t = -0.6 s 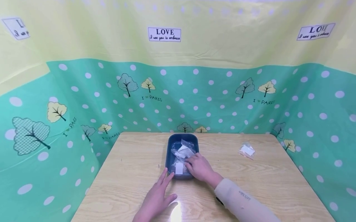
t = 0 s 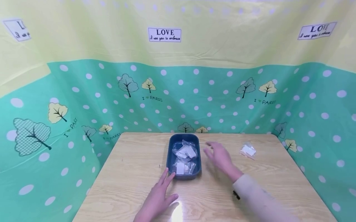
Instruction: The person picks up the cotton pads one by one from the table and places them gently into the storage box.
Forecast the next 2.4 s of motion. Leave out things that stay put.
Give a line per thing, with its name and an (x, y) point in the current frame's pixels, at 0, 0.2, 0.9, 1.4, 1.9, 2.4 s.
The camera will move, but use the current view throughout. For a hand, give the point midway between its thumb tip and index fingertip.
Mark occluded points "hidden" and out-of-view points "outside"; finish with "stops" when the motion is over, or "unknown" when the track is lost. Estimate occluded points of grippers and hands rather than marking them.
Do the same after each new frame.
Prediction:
white cotton pad in clear packet: (248, 150) (248, 150) (246, 149) (245, 146) (228, 136) (188, 142)
right hand: (204, 146) (231, 141) (242, 151) (241, 150) (226, 143) (187, 151)

